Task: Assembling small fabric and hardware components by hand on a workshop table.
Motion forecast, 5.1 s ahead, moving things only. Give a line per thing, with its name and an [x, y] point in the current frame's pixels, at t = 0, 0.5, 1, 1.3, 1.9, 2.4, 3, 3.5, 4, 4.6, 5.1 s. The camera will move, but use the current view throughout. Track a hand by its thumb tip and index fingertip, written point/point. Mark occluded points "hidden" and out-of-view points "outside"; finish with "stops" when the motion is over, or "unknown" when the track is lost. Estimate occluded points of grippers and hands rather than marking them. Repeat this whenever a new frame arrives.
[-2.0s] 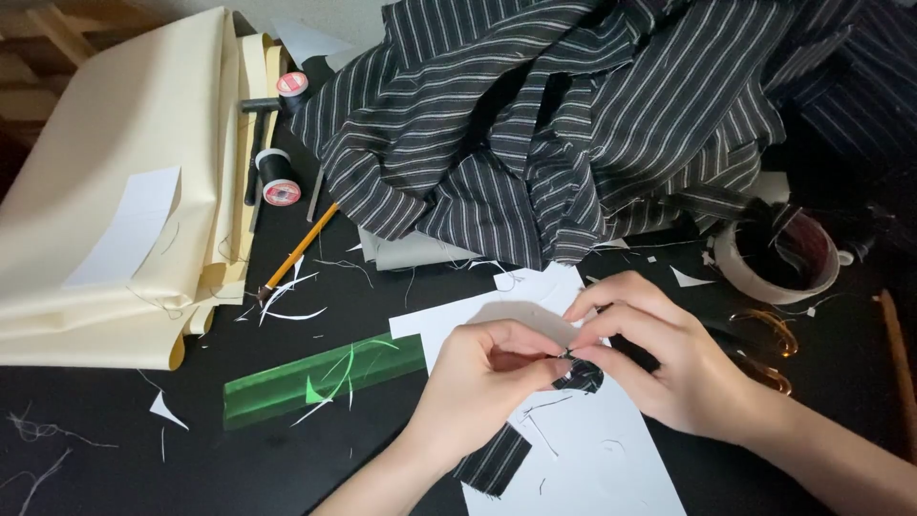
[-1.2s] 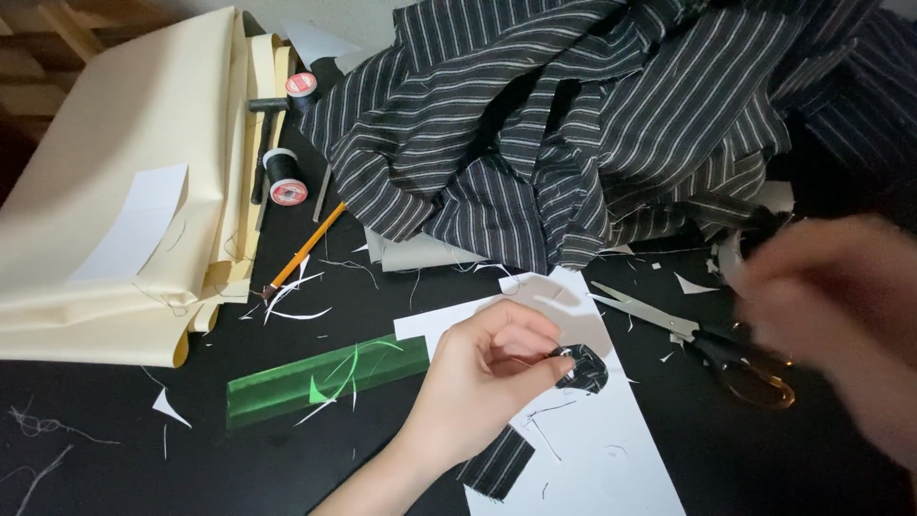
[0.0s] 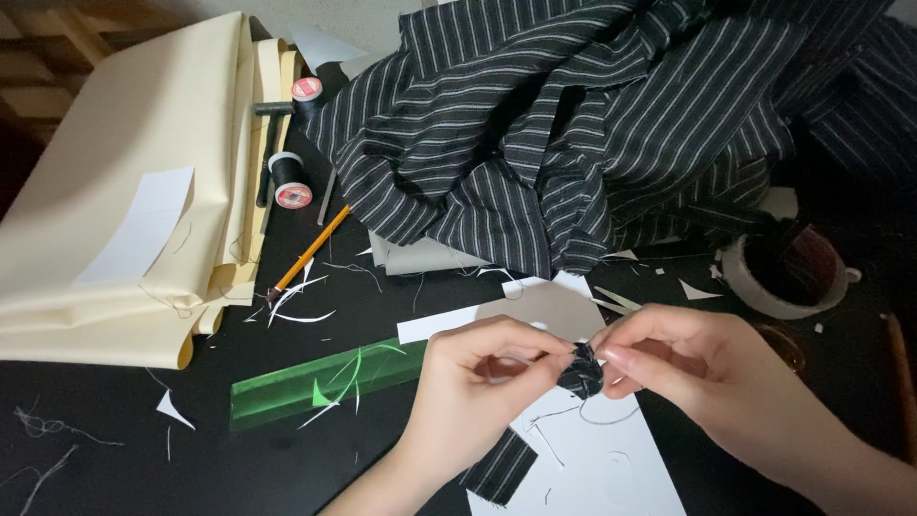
small round black striped fabric piece: [580, 370] [585, 382] [579, 374] [573, 368] [586, 388] [586, 389] [584, 376] [586, 372] [595, 384] [595, 386] [606, 394]
sewing needle with black thread: [595, 358] [592, 361] [591, 352] [602, 329] [599, 348] [596, 367] [598, 361] [596, 361] [596, 370] [587, 360] [608, 357]
left hand: [566, 362]/[572, 352] [576, 368]/[572, 361] [572, 366]/[556, 343] [562, 359]/[553, 336] [579, 376]/[575, 354] [580, 378]/[573, 355] [578, 367]/[573, 353] [571, 371]/[573, 365] [586, 379]/[585, 380] [580, 379]/[579, 373] [590, 390]/[591, 386]
right hand: [610, 353]/[591, 371] [612, 367]/[599, 384] [621, 353]/[599, 361] [645, 344]/[611, 349] [808, 247]/[772, 245] [618, 375]/[636, 403] [615, 376]/[622, 404] [612, 380]/[627, 404] [616, 379]/[626, 412] [607, 388]/[612, 368] [619, 336]/[588, 356]

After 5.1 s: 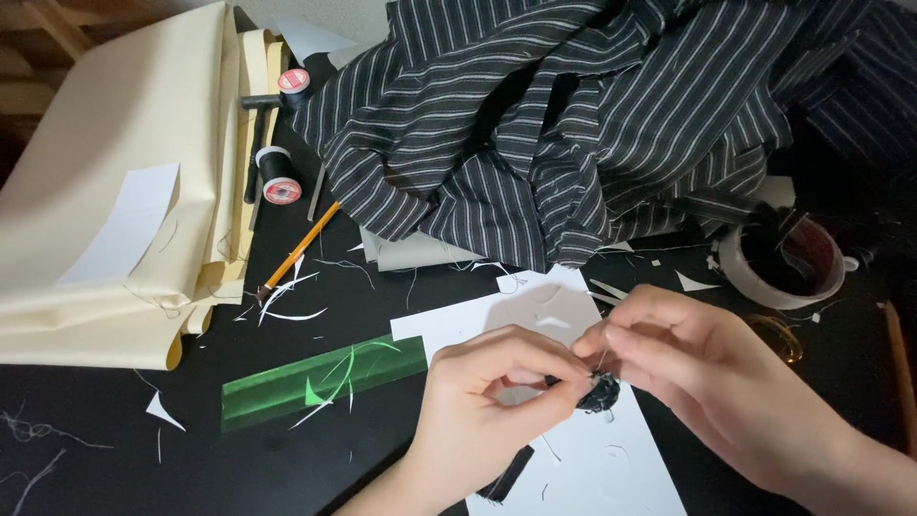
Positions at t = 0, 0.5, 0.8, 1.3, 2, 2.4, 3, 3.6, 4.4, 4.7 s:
small round black striped fabric piece: [599, 391] [592, 396] [587, 386] [572, 362] stops
sewing needle with black thread: [602, 353] [698, 277] [647, 326] [590, 356] [608, 351] [584, 362] [587, 367] [569, 355] [580, 379] [594, 380]
left hand: [583, 387]/[584, 383] [579, 394]/[579, 382] [574, 382]/[571, 372] [560, 361]/[557, 350] [557, 358]/[557, 356] [557, 355]/[552, 345] [559, 360]/[556, 354] [550, 365]/[552, 366] [548, 359]/[546, 358] [554, 357]/[543, 348]
right hand: [612, 332]/[582, 352] [705, 243]/[685, 253] [640, 307]/[620, 326] [594, 366]/[592, 392] [618, 358]/[608, 389] [584, 369]/[576, 393] [593, 372]/[597, 403] [577, 375]/[586, 378] [590, 384]/[614, 394] [606, 373]/[629, 382]

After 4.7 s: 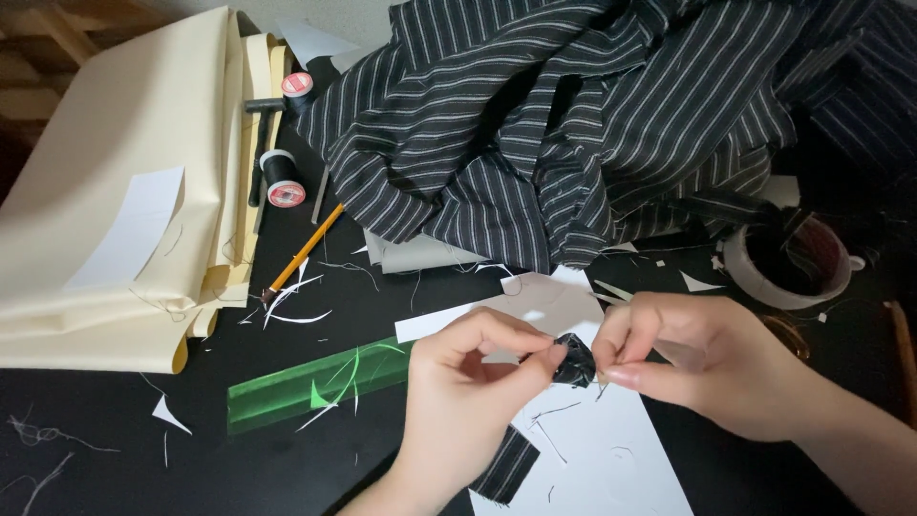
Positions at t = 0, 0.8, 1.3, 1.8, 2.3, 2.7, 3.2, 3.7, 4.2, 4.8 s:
small round black striped fabric piece: [575, 361] [580, 429] [580, 428] [574, 389] [573, 363] [577, 363] [576, 372] [583, 376] [585, 380] [584, 384]
sewing needle with black thread: [600, 381] [699, 249] [663, 235] [580, 365] [585, 348] [587, 350] [587, 355] [590, 355] [590, 361] [593, 367]
left hand: [559, 359]/[549, 350] [577, 411]/[568, 394] [577, 411]/[569, 396] [570, 379]/[563, 352] [572, 352]/[565, 342] [569, 356]/[572, 346] [572, 360]/[545, 354] [574, 362]/[571, 354] stops
right hand: [612, 374]/[635, 383] [692, 262]/[691, 289] [684, 255]/[660, 239] [600, 384]/[594, 392] [595, 358]/[586, 372] [598, 360]/[589, 372] [601, 372]/[590, 371] [606, 370]/[596, 367] [605, 374]/[595, 372] [608, 382]/[603, 373]

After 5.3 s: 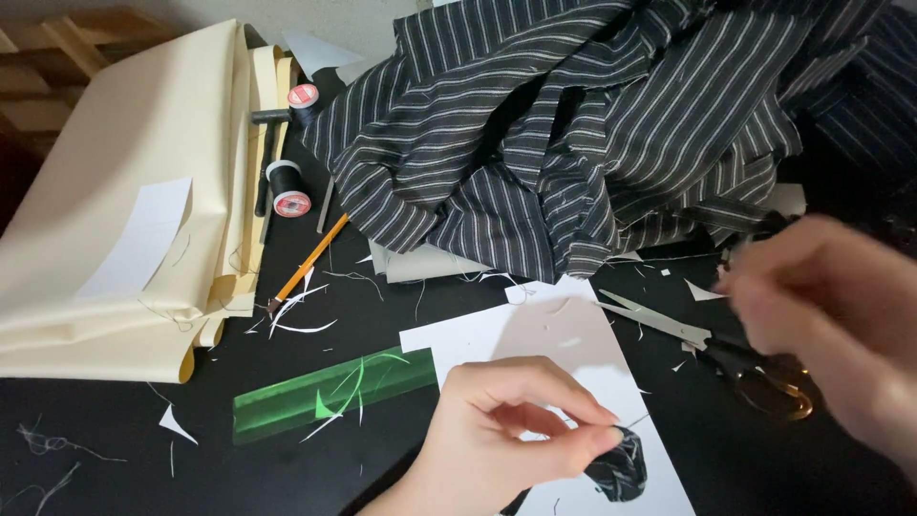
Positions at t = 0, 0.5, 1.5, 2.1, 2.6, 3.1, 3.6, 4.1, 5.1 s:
small round black striped fabric piece: [618, 464] [603, 427] [584, 427] [581, 420] [585, 414] [589, 413] [584, 405] [589, 407] [588, 396]
sewing needle with black thread: [604, 384] [609, 389] [593, 401] [595, 396] [592, 390] [592, 387] [583, 371] [594, 374] [616, 379]
left hand: [611, 436]/[607, 418] [595, 407]/[589, 390] [586, 405]/[590, 391] [579, 396]/[582, 386] [583, 394]/[587, 382] [586, 393]/[590, 381] [581, 388]/[580, 373] [585, 392]/[578, 376] [583, 387]/[571, 367]
right hand: [737, 287]/[719, 301] [630, 381]/[607, 390] [595, 402]/[585, 411] [595, 408]/[586, 409] [602, 396]/[603, 415] [604, 391]/[614, 416] [596, 397]/[579, 385] [904, 379]/[816, 331] [638, 378]/[620, 395]

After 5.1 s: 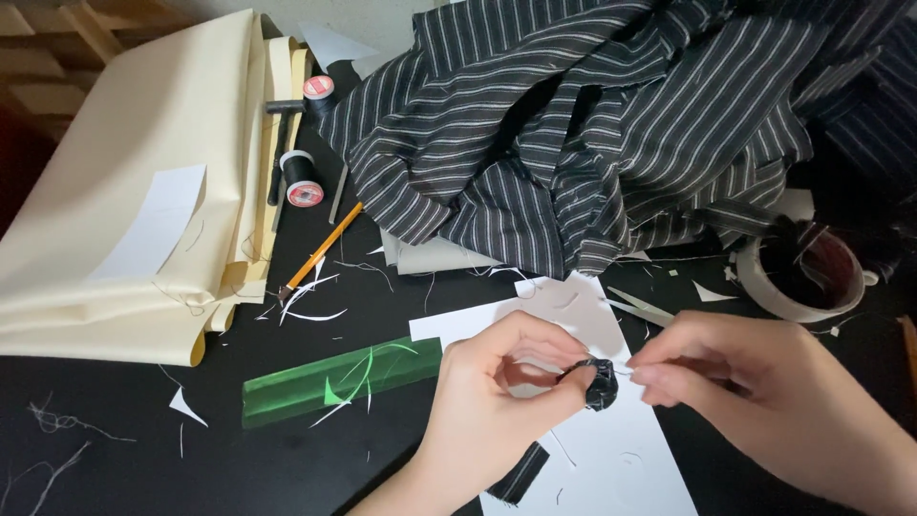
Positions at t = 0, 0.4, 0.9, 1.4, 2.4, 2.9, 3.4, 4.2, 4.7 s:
small round black striped fabric piece: [598, 384] [607, 390] [613, 387] [614, 389] [610, 388] [635, 421] [663, 469] [643, 470] [642, 472]
sewing needle with black thread: [623, 371] [619, 378] [625, 379] [617, 385] [600, 366] [617, 383] [645, 387] hidden hidden
left hand: [593, 376]/[582, 355] [598, 379]/[584, 359] [600, 379]/[595, 372] [593, 384]/[593, 388] [592, 379]/[587, 378] [622, 411]/[614, 412] [650, 453]/[647, 450] [642, 464]/[599, 475] [635, 462]/[598, 465]
right hand: [645, 370]/[626, 386] [634, 391]/[666, 420] [640, 391]/[672, 422] [640, 404]/[671, 434] [642, 424]/[614, 391] [655, 412]/[618, 365] [643, 362]/[620, 389] [730, 284]/[705, 295] [793, 233]/[768, 262]

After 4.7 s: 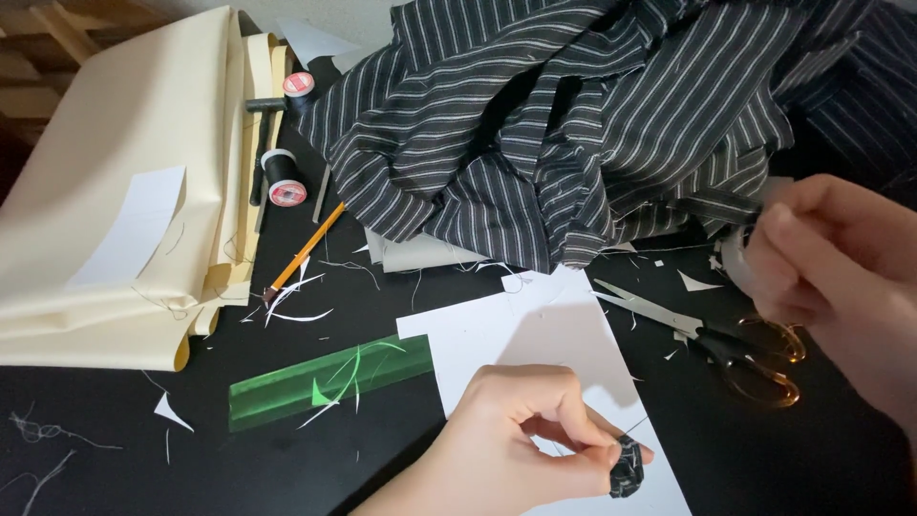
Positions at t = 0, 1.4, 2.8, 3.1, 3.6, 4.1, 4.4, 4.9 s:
small round black striped fabric piece: [625, 467] [595, 373] [563, 385] [566, 388] [568, 399] [568, 408] [571, 406] [574, 402]
sewing needle with black thread: hidden [603, 357] [579, 358] [583, 361] [587, 378] [586, 389] [585, 382] [586, 380]
left hand: [619, 457]/[581, 462] [585, 377]/[587, 365] [571, 371]/[574, 364] [574, 373]/[573, 368] [576, 381]/[577, 376] [577, 392]/[583, 387] [577, 389]/[584, 386] [579, 384]/[587, 378]
right hand: [773, 224]/[750, 253] [620, 363]/[600, 363] [592, 362]/[588, 366] [597, 362]/[594, 366] [593, 379]/[592, 386] [589, 407]/[594, 392] [593, 395]/[589, 405] [593, 394]/[595, 405]

